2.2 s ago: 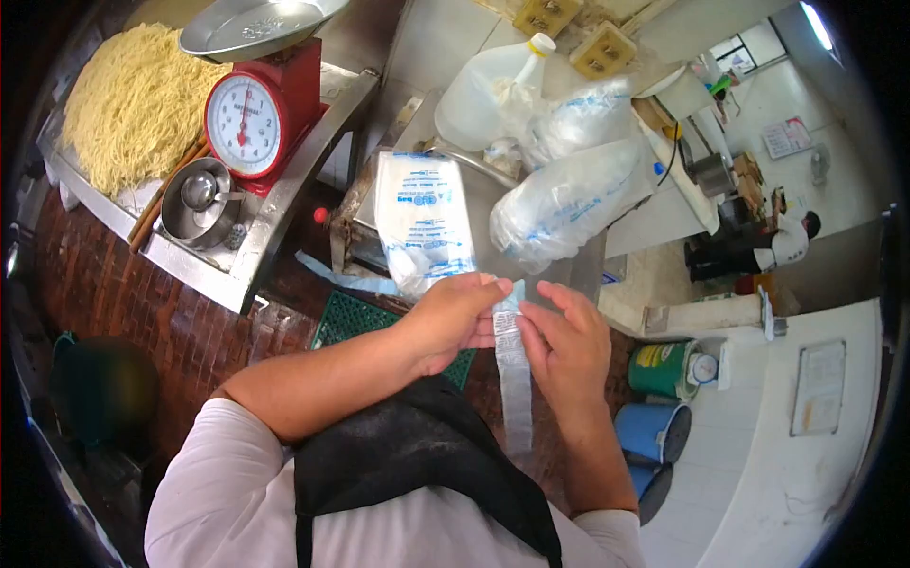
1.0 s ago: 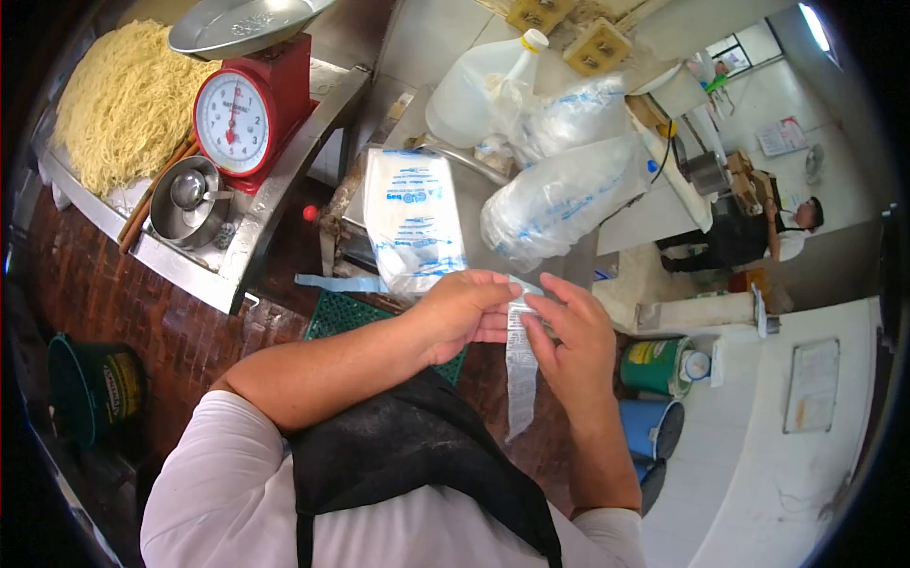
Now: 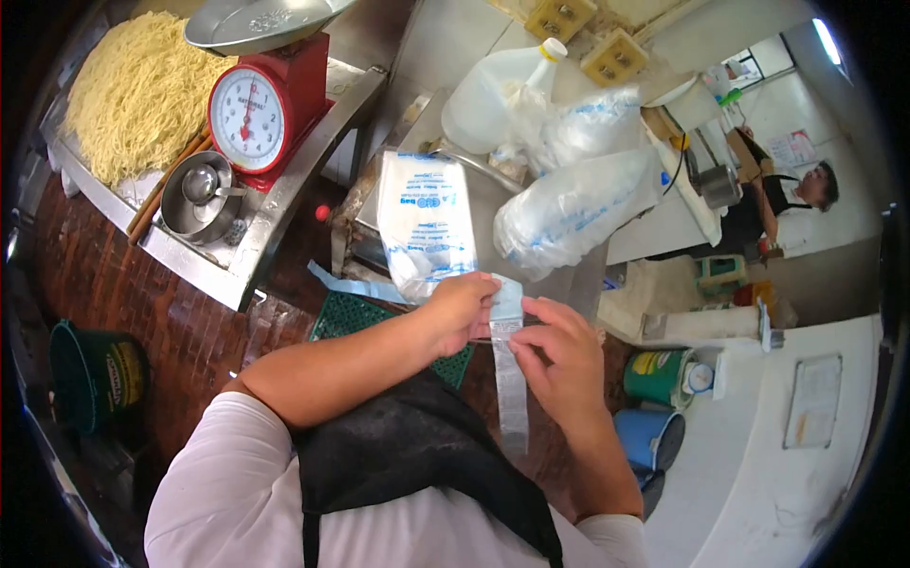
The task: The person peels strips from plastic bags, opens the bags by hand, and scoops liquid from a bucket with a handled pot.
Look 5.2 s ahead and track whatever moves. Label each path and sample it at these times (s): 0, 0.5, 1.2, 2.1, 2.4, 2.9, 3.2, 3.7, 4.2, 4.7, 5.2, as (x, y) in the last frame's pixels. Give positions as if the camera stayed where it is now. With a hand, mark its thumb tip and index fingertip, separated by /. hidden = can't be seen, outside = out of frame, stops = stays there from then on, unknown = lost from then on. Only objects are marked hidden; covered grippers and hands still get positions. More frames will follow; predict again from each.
long light-blue label backing strip: (508, 348) (448, 324) (566, 237) (370, 358) (394, 385) (426, 354) (416, 352) (394, 326) (466, 360) (454, 362) (440, 365)
small printed sticker label: (505, 332) (596, 208) (605, 207) stops
clear plastic bag: hidden hidden hidden (454, 279) (443, 272) (488, 276) (532, 314) (553, 305) (513, 315) (469, 359) (518, 402)
bundle of opened clear plastic bags: (573, 210) (573, 210) (590, 201) (574, 210) stops
left hand: (498, 283)/(508, 286) (541, 252)/(528, 240) (602, 196)/(583, 162) (246, 318)/(289, 282) (351, 352)/(363, 321) (439, 315)/(431, 268) (454, 315)/(456, 293) (518, 348)/(516, 278) (512, 312)/(533, 288) (482, 334)/(502, 302) (497, 340)/(504, 331)
right hand: (518, 346)/(524, 337) (612, 212)/(615, 207) (618, 206)/(636, 203) (453, 293)/(457, 292) (447, 276)/(454, 271) (550, 263)/(540, 250) (571, 279)/(568, 264) (565, 285)/(561, 269) (538, 336)/(551, 298) (522, 316)/(526, 305) (513, 326)/(517, 317)

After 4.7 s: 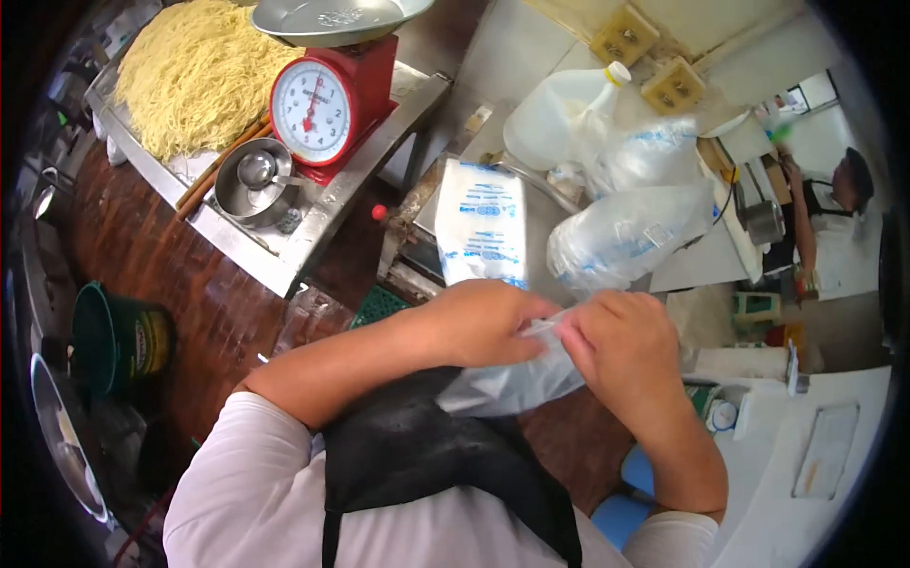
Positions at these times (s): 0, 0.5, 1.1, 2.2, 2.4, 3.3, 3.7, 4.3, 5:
long light-blue label backing strip: (503, 374) (491, 375) (510, 390) (534, 352) (539, 395) (627, 287) (574, 301) (535, 307) (557, 342)
clear plastic bag: (519, 372) (561, 418) (612, 412) (599, 406) (612, 396) (674, 236) (633, 232) (646, 234) (646, 247)
left hand: (534, 349)/(555, 320) (550, 357)/(556, 348) (552, 323)/(558, 336) (576, 328)/(612, 294) (556, 390)/(595, 367) (597, 211)/(602, 220) (568, 226)/(568, 238) (566, 237)/(576, 253) (524, 333)/(515, 341)
right hand: (576, 335)/(581, 325) (567, 344)/(573, 336) (573, 334)/(578, 314) (587, 403)/(595, 402) (632, 359)/(621, 377) (666, 242)/(675, 220) (611, 257)/(620, 241) (645, 296)/(648, 291) (580, 345)/(574, 360)

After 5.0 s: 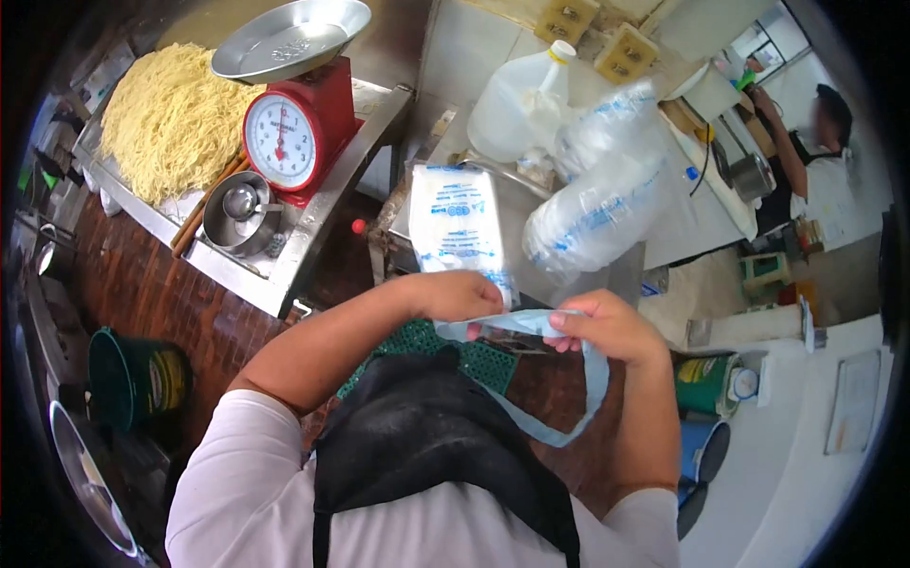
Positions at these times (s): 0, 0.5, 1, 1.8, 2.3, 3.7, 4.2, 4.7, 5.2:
long light-blue label backing strip: (533, 324) (558, 298) (541, 304) (523, 255) (525, 223) (540, 234) (553, 272) (564, 255) (600, 285)
small printed sticker label: hidden hidden hidden hidden hidden (535, 339) (531, 312) (532, 322) (525, 352)
left hand: (501, 319)/(495, 330) (531, 322)/(543, 307) (481, 252)/(495, 238) (372, 95)/(383, 84) (376, 120)/(384, 108) (537, 303)/(544, 318) (529, 272)/(546, 291) (545, 278)/(552, 295) (542, 321)/(547, 331)
right hand: (553, 322)/(552, 339) (539, 305)/(563, 309) (582, 344)/(580, 273) (605, 347)/(603, 343) (663, 340)/(658, 338) (545, 266)/(536, 251) (548, 319)/(555, 289) (552, 315)/(557, 300) (545, 347)/(550, 340)

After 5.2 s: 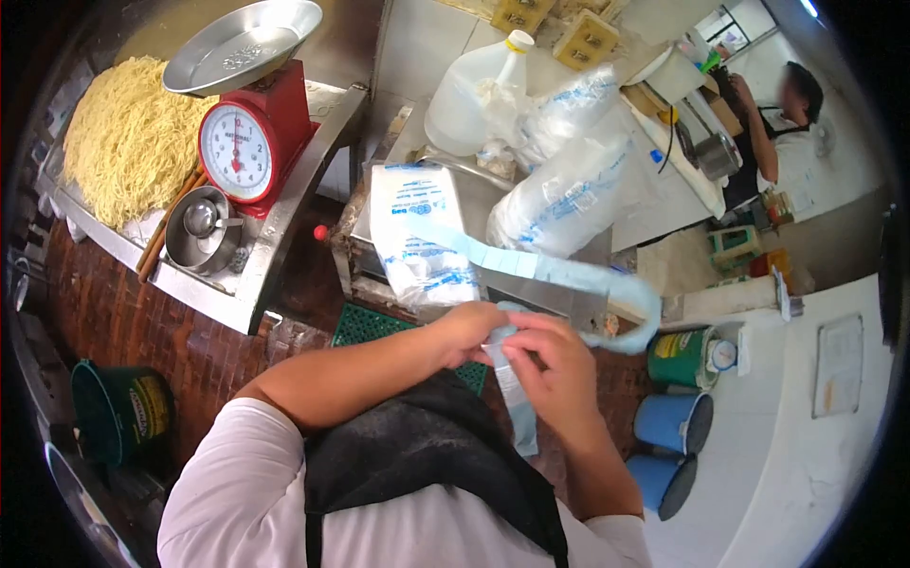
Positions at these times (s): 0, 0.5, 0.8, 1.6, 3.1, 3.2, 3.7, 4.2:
long light-blue label backing strip: (569, 277) (505, 339) (542, 315) (600, 235) (458, 369) (456, 359) (436, 331) (454, 320)
small printed sticker label: (498, 351) (604, 189) (611, 184) (625, 164) hidden hidden (608, 186) (608, 186)
clear plastic bag: (562, 196) (562, 196) (562, 196) (597, 175) hidden hidden (553, 196) (553, 196)
clear plastic bag: hidden hidden hidden hidden (446, 278) (450, 276) (526, 254) (536, 273)
bundle of opened clear plastic bags: (557, 200) (557, 200) (557, 200) (594, 174) (553, 202) stops
flat white pack of bags with blue print: (422, 234) (422, 234) (422, 234) (422, 234) (407, 222) (407, 221) (411, 213) (399, 220)
left hand: (513, 316)/(518, 326) (475, 305)/(496, 301) (540, 246)/(579, 222) (599, 186)/(583, 149) (440, 337)/(449, 308) (440, 316)/(447, 276) (439, 287)/(445, 272) (492, 267)/(498, 266)
right hand: (518, 345)/(521, 338) (604, 195)/(610, 191) (614, 197)/(617, 194) (619, 184)/(631, 181) (448, 269)/(456, 268) (452, 268)/(455, 262) (600, 220)/(574, 211) (586, 225)/(552, 220)

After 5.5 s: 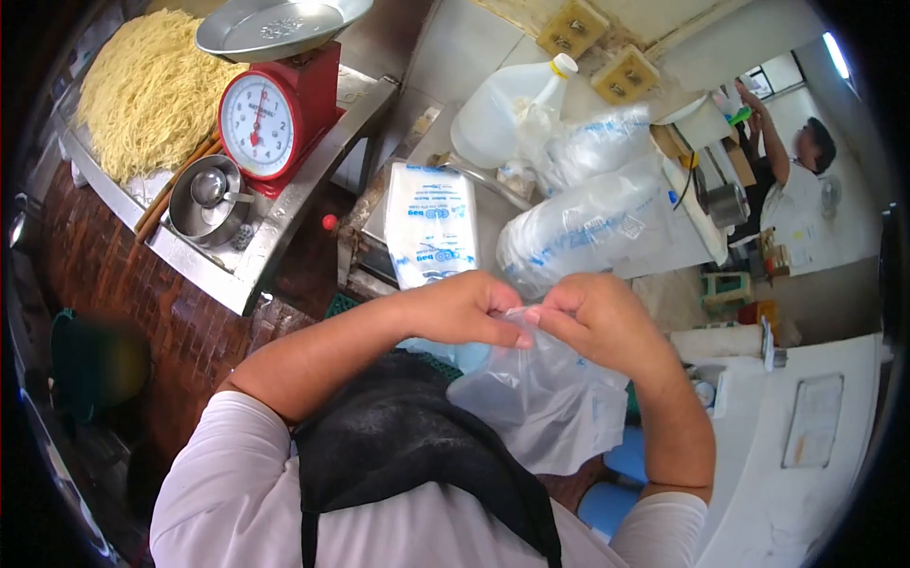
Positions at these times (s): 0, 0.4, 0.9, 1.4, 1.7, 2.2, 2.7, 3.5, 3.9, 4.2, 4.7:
long light-blue label backing strip: (452, 355) (462, 357) (463, 357) (453, 363) (452, 363) (440, 380) (375, 368) (331, 298) (326, 285) (322, 274) (327, 292)
clear plastic bag: (547, 390) (534, 405) (517, 391) (510, 399) (510, 401) (510, 397) (445, 373) (431, 339) (433, 316) (415, 318) (410, 334)
left hand: (522, 345)/(511, 342) (521, 322)/(516, 336) (511, 317)/(511, 327) (512, 323)/(506, 337) (504, 316)/(503, 329) (494, 338)/(498, 346) (408, 352)/(406, 351) (441, 281)/(436, 275) (437, 267)/(429, 248) (424, 238)/(425, 226) (426, 264)/(442, 228)
right hand: (542, 325)/(551, 319) (535, 333)/(541, 327) (543, 334)/(547, 315) (540, 345)/(545, 335) (544, 334)/(552, 327) (564, 327)/(555, 314) (481, 461)/(467, 436) (448, 276)/(444, 269) (457, 225)/(447, 218) (437, 306)/(441, 281) (420, 217)/(433, 193)

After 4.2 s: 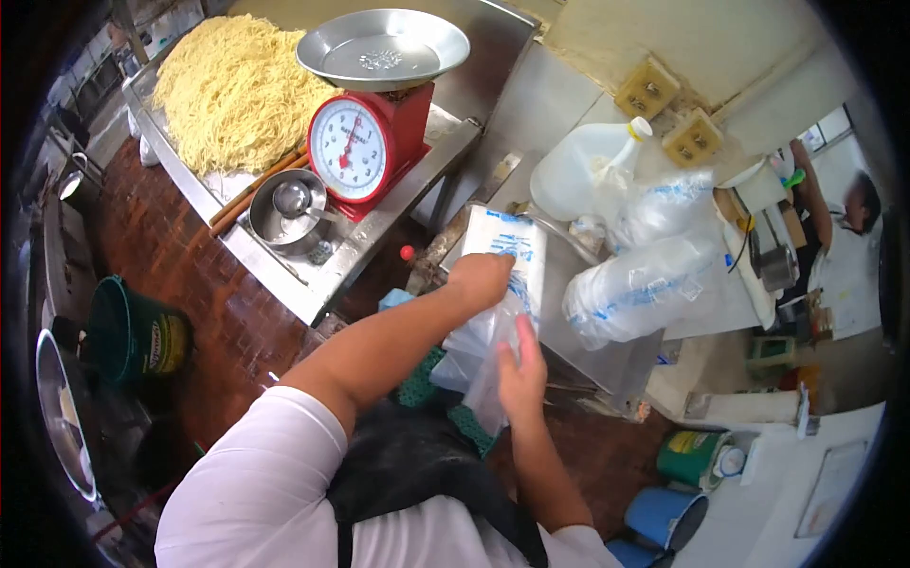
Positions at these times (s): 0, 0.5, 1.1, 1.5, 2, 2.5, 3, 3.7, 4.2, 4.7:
long light-blue label backing strip: (397, 301) (403, 319) (394, 337) (299, 346) (151, 436) (123, 410) (108, 420) (164, 404) (137, 322) (137, 324)
clear plastic bag: (479, 355) (475, 369) (471, 366) (351, 398) (146, 421) (136, 394) (110, 389) (165, 392) (142, 322) (141, 323)
flat white pack of bags with blue print: (505, 263) (518, 264) (520, 279) (485, 305) hidden hidden hidden hidden hidden hidden
left hand: (499, 281)/(501, 270) (499, 307)/(518, 274) (504, 300)/(507, 286) (366, 376)/(364, 344) (130, 404)/(135, 398) (131, 419)/(136, 422) (109, 411)/(116, 418) (159, 400)/(173, 420) (124, 327)/(132, 342) (131, 334)/(139, 348)
right hand: (504, 347)/(511, 324) (494, 260)/(510, 239) (494, 320)/(515, 292) (516, 327)/(522, 323) (135, 337)/(136, 325) (121, 347)/(121, 345) (100, 328)/(106, 323) (28, 239)/(33, 244) (32, 226)/(34, 232) (35, 216)/(36, 221)

